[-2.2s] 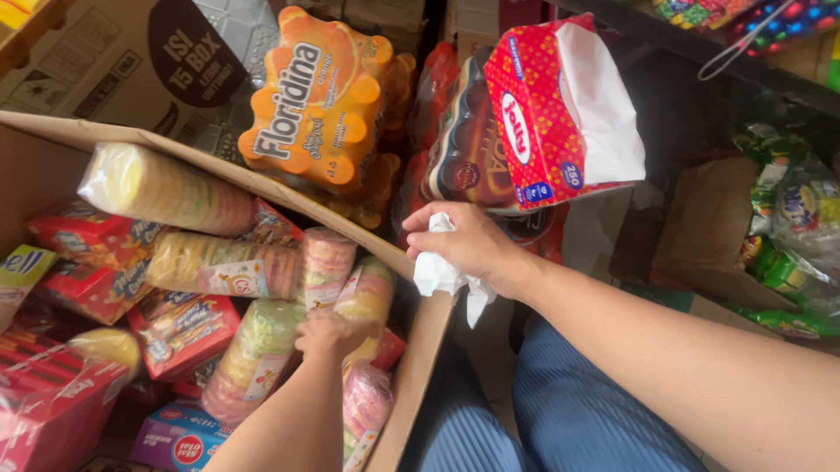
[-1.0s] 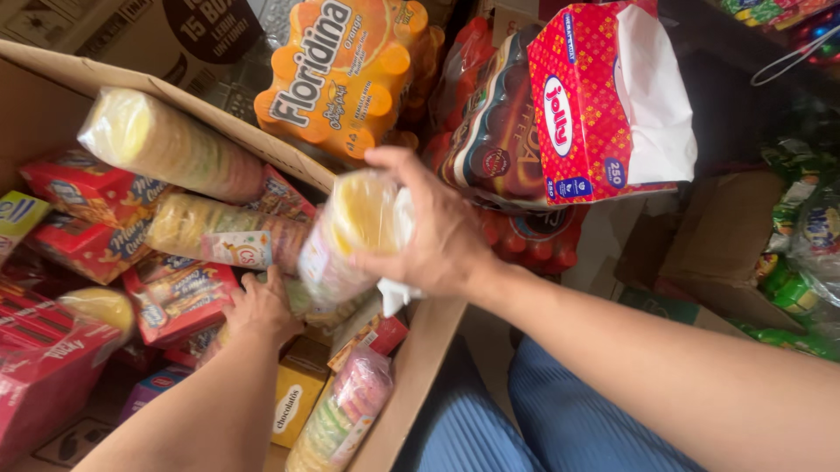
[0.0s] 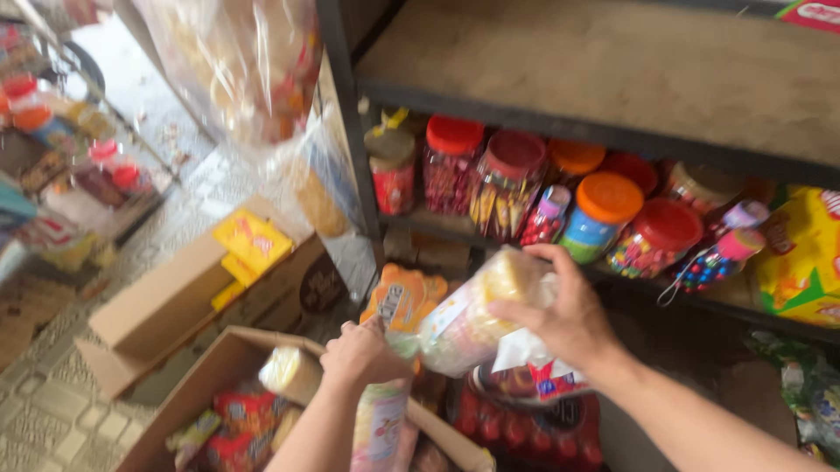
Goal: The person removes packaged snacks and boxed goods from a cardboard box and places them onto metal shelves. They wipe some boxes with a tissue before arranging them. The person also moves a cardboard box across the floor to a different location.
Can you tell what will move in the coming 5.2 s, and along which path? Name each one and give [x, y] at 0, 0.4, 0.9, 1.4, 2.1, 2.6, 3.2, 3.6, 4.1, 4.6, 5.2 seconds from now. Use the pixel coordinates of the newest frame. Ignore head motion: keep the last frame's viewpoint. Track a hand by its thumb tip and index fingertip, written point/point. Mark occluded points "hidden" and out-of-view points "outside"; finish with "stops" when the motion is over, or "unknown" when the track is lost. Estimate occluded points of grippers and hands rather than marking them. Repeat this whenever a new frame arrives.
crumpled white tissue: [525, 344] [629, 278] [682, 234] [832, 115] outside hidden hidden outside outside outside outside
pastel wafer sleeve with yellow top: [479, 312] [574, 244] [614, 195] [761, 58] outside hidden hidden hidden hidden outside outside
pastel wafer sleeve with green top: [381, 413] [471, 279] [489, 160] [610, 3] outside hidden hidden outside outside outside outside
left hand: [405, 379]/[379, 326] [473, 263]/[428, 224] [482, 161]/[425, 129] [582, 32]/outside outside unknown
right hand: [495, 309]/[524, 252] [608, 230]/[644, 193] [678, 174]/[720, 142] outside outside unknown

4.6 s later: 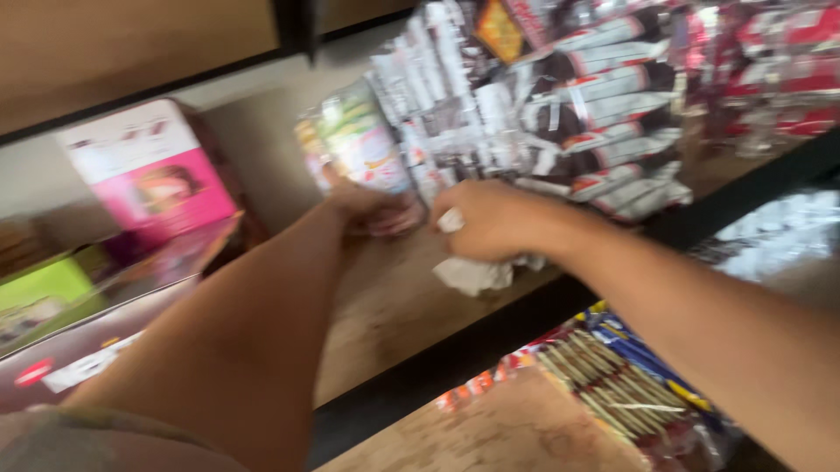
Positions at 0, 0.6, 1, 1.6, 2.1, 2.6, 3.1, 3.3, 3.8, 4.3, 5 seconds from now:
crumpled white tissue: [470, 266] [572, 204] [556, 206] [570, 196] [462, 240] outside outside hidden hidden hidden hidden
pastel wafer sleeve with green top: [367, 160] [375, 156] [374, 154] [371, 156] [355, 156] [225, 247] stops
left hand: [401, 198]/[372, 181] [411, 205]/[365, 161] [346, 142]/[399, 178] [409, 206]/[363, 180] [415, 211]/[397, 214] [219, 392]/[218, 363] outside unknown
right hand: [440, 239]/[426, 225] [550, 160]/[603, 105] [539, 163]/[590, 113] [556, 152]/[611, 99] [444, 199]/[482, 150] [226, 431]/[250, 365] outside unknown

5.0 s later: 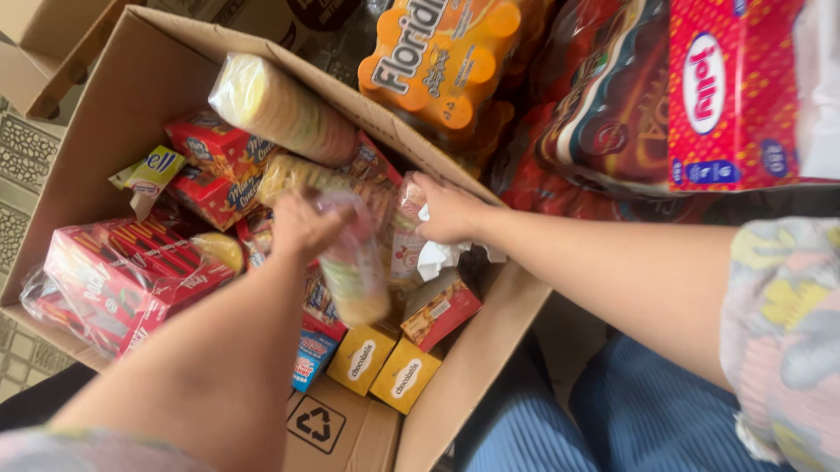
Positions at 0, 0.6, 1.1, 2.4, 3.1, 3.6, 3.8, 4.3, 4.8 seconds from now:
crumpled white tissue: [442, 254] [448, 263] [478, 276] [634, 133] hidden hidden hidden hidden hidden
pastel wafer sleeve with pink top: [352, 260] [362, 244] [406, 255] [358, 170] hidden hidden hidden hidden hidden
pastel wafer sleeve with pink top: [407, 236] [417, 246] [385, 276] [505, 120] hidden hidden hidden hidden hidden
pastel wafer sleeve with yellow top: [315, 186] [371, 191] [398, 197] hidden hidden hidden hidden hidden hidden
left hand: [351, 209]/[320, 193] [335, 185]/[328, 180] [371, 199]/[364, 198] [406, 16]/[355, 33] unknown
right hand: [421, 232]/[420, 175] [423, 249]/[436, 226] [450, 252]/[455, 235] [583, 54]/[599, 7] unknown

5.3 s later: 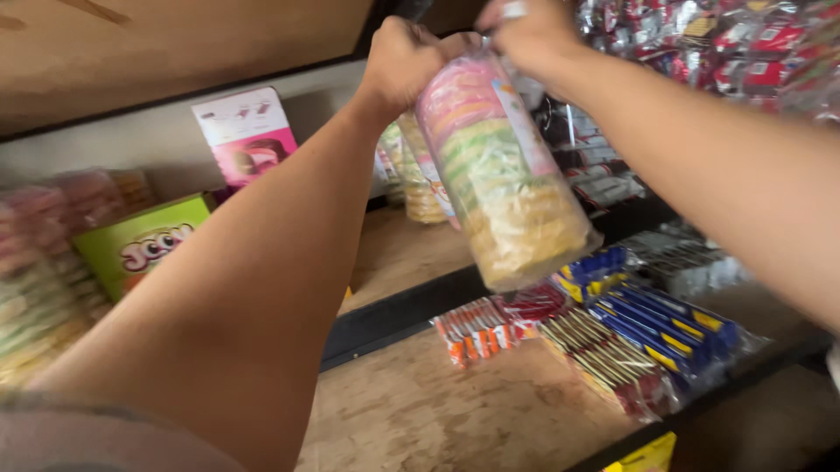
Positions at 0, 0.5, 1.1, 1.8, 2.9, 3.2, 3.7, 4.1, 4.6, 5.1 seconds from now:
crumpled white tissue: [514, 10] [630, 206] hidden hidden [493, 256] [360, 471] outside outside outside outside
pastel wafer sleeve with pink top: [499, 170] [521, 127] [508, 144] [510, 141] [498, 174] hidden hidden hidden hidden hidden
pastel wafer sleeve with pink top: [420, 177] [420, 177] [414, 147] [419, 135] [419, 188] hidden hidden hidden hidden hidden
pastel wafer sleeve with yellow top: [440, 170] [468, 179] [457, 150] [457, 150] [457, 150] hidden hidden hidden hidden hidden
left hand: [472, 42]/[438, 68] [428, 56]/[434, 32] [439, 108]/[399, 132] [433, 143]/[425, 168] [404, 217]/[399, 204] outside/[253, 459] outside unknown
right hand: [484, 20]/[474, 21] [506, 145]/[587, 40] [486, 179]/[549, 123] [482, 192]/[550, 133] [448, 262]/[484, 220] outside/[334, 435] outside outside outside outside

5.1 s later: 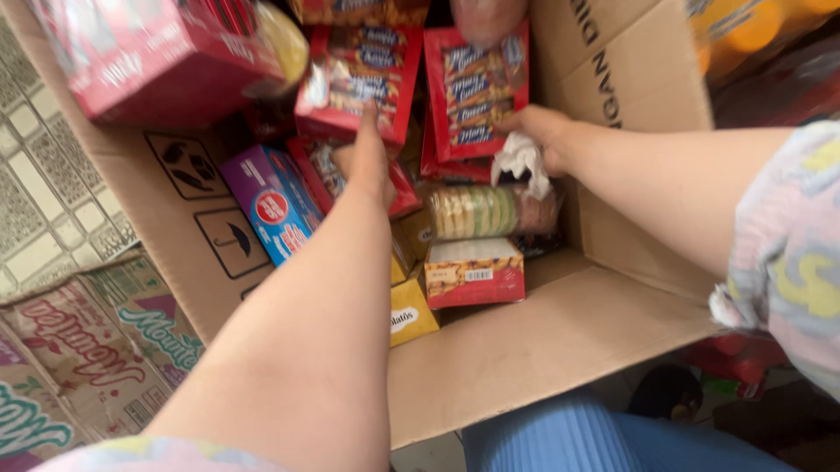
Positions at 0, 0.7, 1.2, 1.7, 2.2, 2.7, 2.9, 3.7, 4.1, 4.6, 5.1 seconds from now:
crumpled white tissue: [520, 164] [525, 249] [695, 331] hidden hidden hidden hidden hidden hidden hidden hidden
red Mary Queen chocolate box: [357, 81] [369, 117] [405, 115] hidden hidden hidden hidden hidden hidden hidden hidden
red Mary Queen chocolate box: [478, 92] [512, 164] [696, 242] hidden hidden hidden hidden hidden hidden hidden hidden
left hand: [372, 101]/[360, 121] [381, 100]/[342, 183] [395, 99]/[345, 248] unknown
right hand: [482, 118]/[478, 127] [516, 184]/[498, 215] [632, 205]/[623, 268] unknown

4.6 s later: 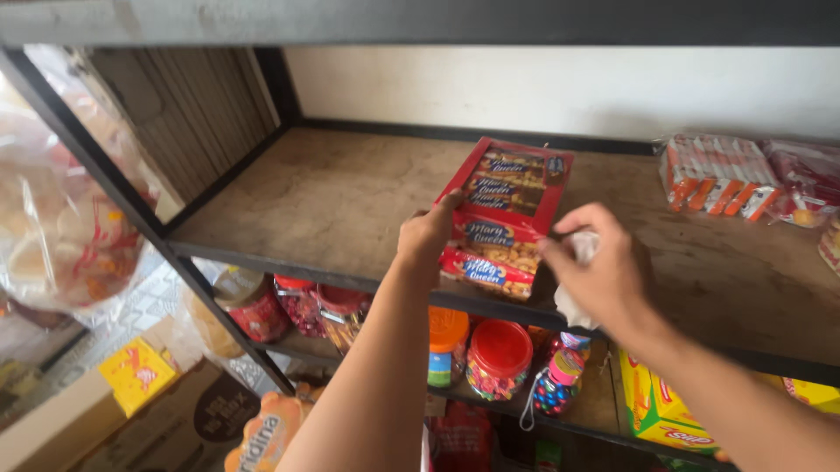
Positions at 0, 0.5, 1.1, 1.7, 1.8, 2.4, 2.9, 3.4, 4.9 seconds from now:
crumpled white tissue: [577, 278] [560, 251] [651, 174] [643, 186] [630, 202] [390, 377] outside outside outside
red Mary Queen chocolate box: [507, 194] [572, 174] [641, 119] [644, 119] [644, 119] hidden hidden hidden hidden
red Mary Queen chocolate box: [488, 269] [539, 247] [611, 173] [607, 168] [598, 168] hidden hidden hidden hidden
left hand: [460, 187]/[450, 211] [527, 170]/[510, 193] [569, 240]/[545, 230] [572, 240]/[556, 234] [561, 245]/[546, 237] [329, 405]/[304, 390] outside outside outside
right hand: [541, 241]/[558, 230] [557, 255]/[556, 224] [638, 181]/[646, 162] [630, 191]/[632, 162] [608, 204]/[615, 183] [356, 376]/[356, 353] outside outside outside

